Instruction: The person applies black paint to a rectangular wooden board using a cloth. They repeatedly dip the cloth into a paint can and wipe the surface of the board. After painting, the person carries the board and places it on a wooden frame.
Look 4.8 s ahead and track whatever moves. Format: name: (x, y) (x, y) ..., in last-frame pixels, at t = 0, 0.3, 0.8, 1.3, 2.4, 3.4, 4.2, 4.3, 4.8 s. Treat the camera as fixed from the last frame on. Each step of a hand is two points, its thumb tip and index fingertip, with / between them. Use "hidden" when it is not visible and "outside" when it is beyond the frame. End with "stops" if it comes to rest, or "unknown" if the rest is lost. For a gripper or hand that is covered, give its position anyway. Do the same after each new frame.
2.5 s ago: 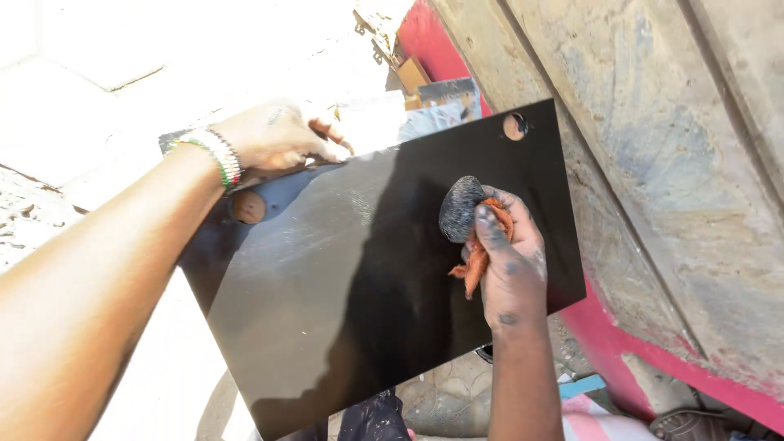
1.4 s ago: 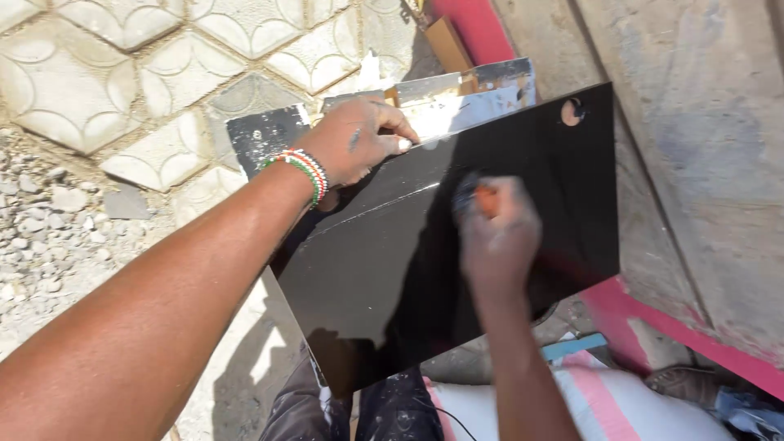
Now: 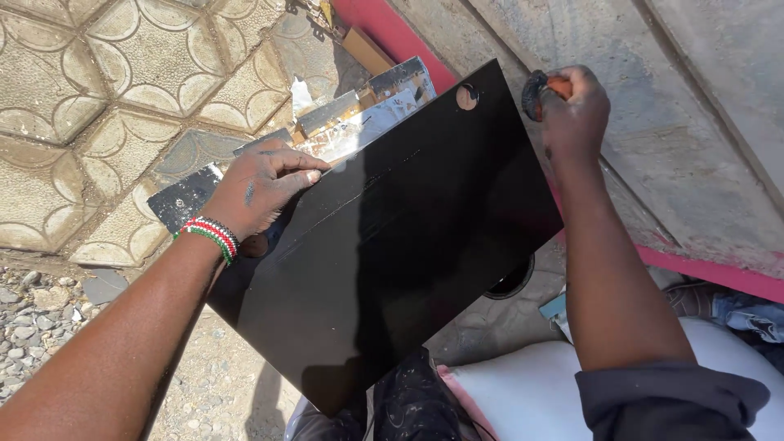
black board with two round hinge holes: (386, 233) (401, 229) (387, 233) (388, 233) (362, 253) (377, 254) (398, 256) stops
orange cloth pad soaked in black paint: (543, 93) (238, 308) (394, 159) (497, 81) (469, 88) (481, 87) (303, 197) (284, 216) (241, 313)
left hand: (314, 176)/(328, 168) (317, 172)/(326, 166) (298, 137)/(329, 170) (283, 133)/(331, 180) (290, 126)/(323, 168) (302, 133)/(331, 170) (144, 125)/(227, 133) (84, 174)/(176, 162) (121, 360)/(220, 291)
right hand: (532, 106)/(527, 91) (263, 292)/(257, 280) (395, 171)/(398, 156) (497, 92)/(492, 76) (474, 91)/(469, 66) (489, 77)/(492, 71) (305, 200)/(310, 188) (284, 223)/(292, 210) (246, 326)/(237, 316)

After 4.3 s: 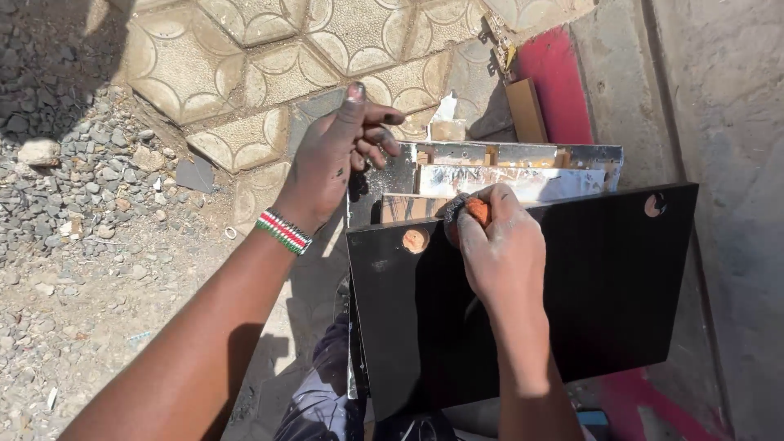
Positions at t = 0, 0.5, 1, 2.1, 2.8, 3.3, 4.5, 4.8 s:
black board with two round hinge holes: (527, 304) (527, 304) (527, 304) (527, 304) (533, 303) (546, 306) outside hidden
orange cloth pad soaked in black paint: (466, 216) (380, 276) (367, 338) outside (520, 397) (534, 397) outside hidden
left hand: (366, 99)/(406, 122) (258, 258)/(349, 243) (251, 255)/(342, 235) outside (541, 207)/(495, 184) (549, 184)/(507, 190) outside outside
right hand: (467, 222)/(471, 213) (377, 290)/(376, 277) (373, 343)/(370, 330) outside (537, 390)/(524, 388) (557, 397)/(544, 384) outside unknown

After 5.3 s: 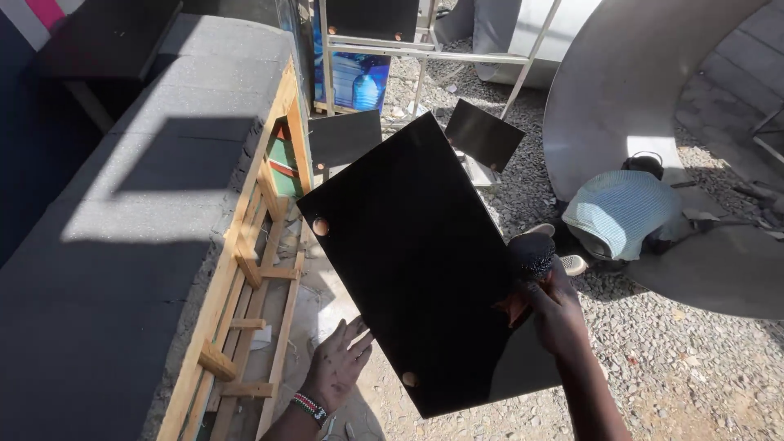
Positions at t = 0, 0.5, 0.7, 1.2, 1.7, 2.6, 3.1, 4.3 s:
black board with two round hinge holes: (429, 269) (395, 202) (420, 179) (390, 160) (354, 163) (316, 221) (283, 236) (264, 266)
orange cloth pad soaked in black paint: (527, 269) (455, 176) (464, 141) (382, 124) (345, 130) (309, 198) (271, 211) (253, 236)
left hand: (343, 321)/(366, 314) (344, 268)/(362, 268) (378, 240)/(393, 240) (390, 225)/(401, 217) (374, 210)/(380, 207) (341, 254)/(339, 248) (313, 264)/(306, 254) (294, 286)/(287, 274)
right hand: (526, 284)/(524, 260) (459, 188)/(452, 169) (464, 147)/(460, 135) (394, 127)/(397, 127) (353, 131)/(339, 124) (314, 197)/(300, 195) (276, 212)/(264, 210) (256, 240)/(245, 237)

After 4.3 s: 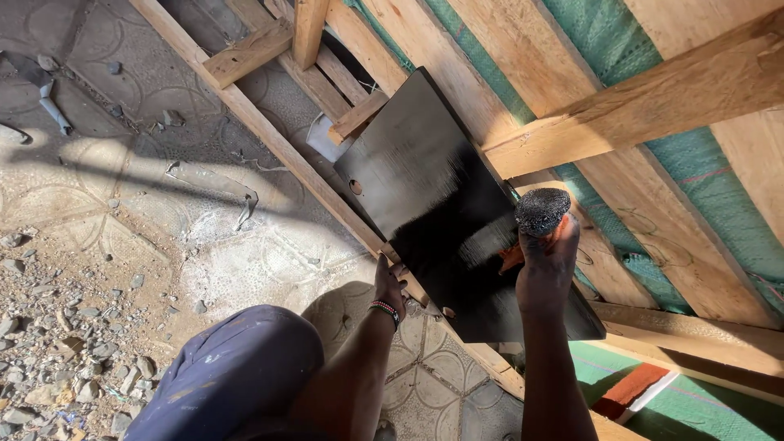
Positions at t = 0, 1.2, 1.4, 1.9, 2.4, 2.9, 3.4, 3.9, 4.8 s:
black board with two round hinge holes: (451, 220) (454, 208) (468, 223) stops
orange cloth pad soaked in black paint: (540, 220) (512, 251) (463, 357) hidden hidden hidden hidden hidden hidden
left hand: (381, 254)/(411, 260) (391, 236)/(408, 250) (380, 297)/(397, 293) unknown
right hand: (526, 222)/(550, 204) (512, 263)/(509, 240) (465, 355)/(461, 344) unknown

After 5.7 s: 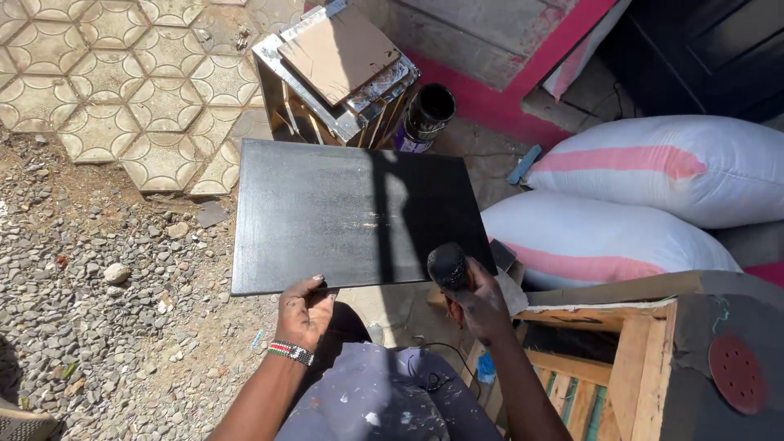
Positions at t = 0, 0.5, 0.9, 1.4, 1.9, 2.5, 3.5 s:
orange cloth pad soaked in black paint: (450, 274) (420, 119) (425, 102) (451, 133) (504, 226) (520, 286) (536, 351)
plain black board with scuffed centre: (361, 218) (353, 106) (340, 82) (326, 81) (326, 81) hidden hidden
left hand: (321, 282)/(312, 284) (337, 121)/(335, 125) (334, 98)/(335, 101) (395, 107)/(397, 113) (470, 190)/(465, 197) (508, 209)/(505, 215) (500, 285)/(494, 288)
right hand: (446, 283)/(451, 252) (418, 118)/(425, 103) (421, 100)/(427, 97) (450, 132)/(449, 132) (501, 230)/(509, 226) (535, 293)/(526, 284) (546, 357)/(543, 347)

